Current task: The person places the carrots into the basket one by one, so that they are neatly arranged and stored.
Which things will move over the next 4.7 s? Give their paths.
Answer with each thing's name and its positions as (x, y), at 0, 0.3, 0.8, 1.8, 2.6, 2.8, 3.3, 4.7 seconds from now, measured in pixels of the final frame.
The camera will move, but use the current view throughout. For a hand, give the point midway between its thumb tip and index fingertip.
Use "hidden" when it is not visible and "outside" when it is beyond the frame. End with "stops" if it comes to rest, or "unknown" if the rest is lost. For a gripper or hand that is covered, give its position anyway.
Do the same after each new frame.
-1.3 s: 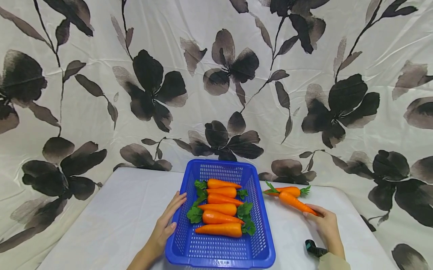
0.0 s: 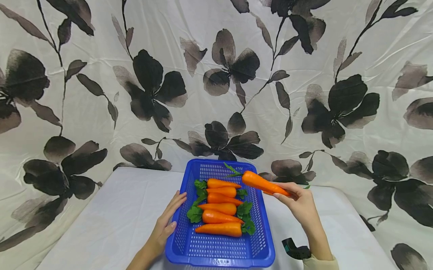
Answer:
orange carrot with green leaves: (262, 184) (245, 189) (221, 209) (216, 237) (217, 240) stops
right hand: (268, 188) (251, 191) (227, 204) (223, 237) (222, 237) (224, 234) (223, 234) (266, 170)

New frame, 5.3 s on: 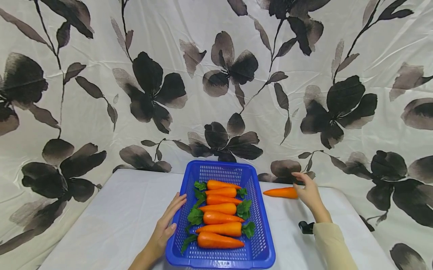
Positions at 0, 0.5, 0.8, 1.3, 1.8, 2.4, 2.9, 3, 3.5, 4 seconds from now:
orange carrot with green leaves: (284, 193) (284, 194) (284, 195) (285, 195) (286, 182) (275, 170) (256, 172) (249, 176) (226, 202) hidden

